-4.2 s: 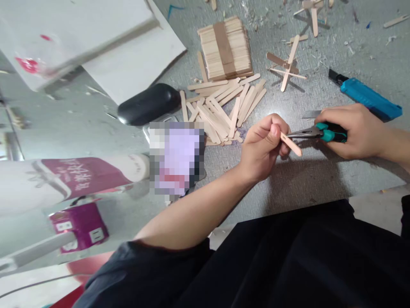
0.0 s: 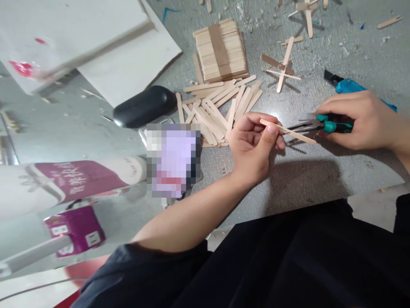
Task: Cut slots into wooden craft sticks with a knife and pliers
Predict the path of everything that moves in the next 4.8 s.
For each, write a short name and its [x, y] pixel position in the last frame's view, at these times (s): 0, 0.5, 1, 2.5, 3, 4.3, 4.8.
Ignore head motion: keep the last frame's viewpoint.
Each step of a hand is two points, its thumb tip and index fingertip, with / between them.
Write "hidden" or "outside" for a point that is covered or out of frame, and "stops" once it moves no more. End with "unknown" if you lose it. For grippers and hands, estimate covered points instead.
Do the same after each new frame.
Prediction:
slotted wooden craft stick: [287, 131] [286, 131] [283, 127] [287, 123] [292, 126] [300, 134] [296, 129]
teal-handled needle-nose pliers: [322, 124] [321, 125] [324, 117] [323, 99] [317, 102] [314, 93] [314, 93]
left hand: [279, 122]/[274, 126] [276, 120]/[273, 128] [268, 122]/[271, 136] [269, 118]/[274, 139] [286, 128]/[294, 139] [299, 144]/[304, 148] [296, 135]/[300, 143]
right hand: [318, 133]/[312, 128] [316, 131]/[321, 132] [319, 123]/[318, 125] [316, 114]/[315, 93] [314, 116]/[314, 93] [308, 125]/[311, 116] [318, 116]/[320, 111]

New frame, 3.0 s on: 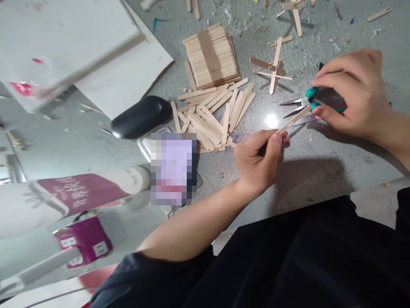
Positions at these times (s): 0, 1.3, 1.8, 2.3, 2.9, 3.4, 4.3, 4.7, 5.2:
slotted wooden craft stick: [287, 127] [295, 134] [292, 129] [287, 127] [283, 125] [280, 124] [283, 121] stops
teal-handled needle-nose pliers: [311, 100] [307, 92] stops
pink-handled craft knife: [318, 118] [318, 118] [318, 118] [320, 115] [320, 116] [327, 108] [300, 131] [302, 131] [305, 124]
left hand: [280, 129]/[290, 139] [295, 145]/[301, 148] [292, 136]/[297, 143] [286, 132]/[295, 137] [285, 130]/[293, 137] [286, 128]/[288, 135] [293, 139]/[300, 135] stops
right hand: [309, 115]/[308, 91] [304, 124]/[306, 115] [313, 114]/[315, 109] [332, 109]/[329, 115] [316, 117]/[333, 115] [320, 115]/[322, 110] [303, 140]/[297, 135] [305, 137]/[299, 136] [306, 132]/[303, 130]

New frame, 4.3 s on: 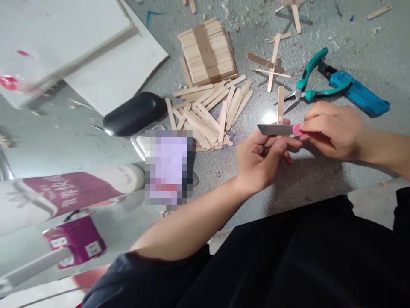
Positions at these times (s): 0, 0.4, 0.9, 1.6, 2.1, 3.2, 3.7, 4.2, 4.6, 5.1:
pink-handled craft knife: [298, 130] [299, 130] [303, 122] [304, 120] [304, 118] [311, 112] [302, 121] [305, 118] [303, 121] [308, 112]
left hand: [291, 137]/[297, 134] [292, 138]/[297, 135] [292, 136]/[297, 135] [293, 136]/[299, 142] [292, 136]/[297, 137] [285, 125]/[285, 131] [294, 127]/[287, 142] [294, 128]/[289, 137] [297, 129]/[287, 144] [291, 127]/[290, 132]
right hand: [301, 139]/[294, 134] [303, 136]/[297, 134] [304, 131]/[301, 128] [303, 130]/[302, 128] [305, 125]/[304, 123] [309, 123]/[307, 116] [304, 131]/[300, 129] [306, 126]/[304, 125] [304, 128]/[303, 126] [307, 122]/[303, 122]

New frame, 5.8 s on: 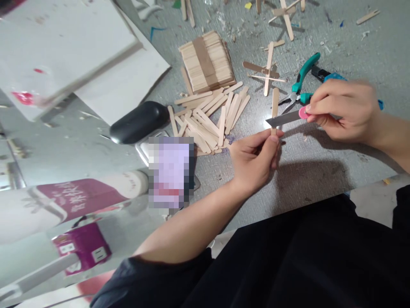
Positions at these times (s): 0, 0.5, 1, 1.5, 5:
slotted wooden craft stick: [274, 120] [285, 123] [284, 123] [283, 121] [272, 123]
pink-handled craft knife: [304, 112] [296, 125] [298, 121] [301, 117] hidden
left hand: [290, 129]/[290, 139] [288, 137]/[292, 141] [294, 133]/[294, 139] [293, 131]/[293, 137] [274, 132]/[277, 137]
right hand: [305, 118]/[302, 119] [301, 129]/[297, 131] [301, 127]/[298, 126] [303, 121]/[302, 122] unknown

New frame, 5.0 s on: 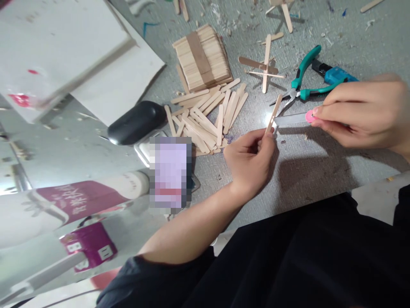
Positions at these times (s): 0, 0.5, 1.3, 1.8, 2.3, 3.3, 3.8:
pink-handled craft knife: hidden hidden [315, 113] [303, 112] [297, 116] stops
left hand: [273, 131]/[277, 136] [270, 130]/[276, 133] [270, 131]/[275, 134] [267, 130]/[270, 140] [263, 131]/[259, 147] stops

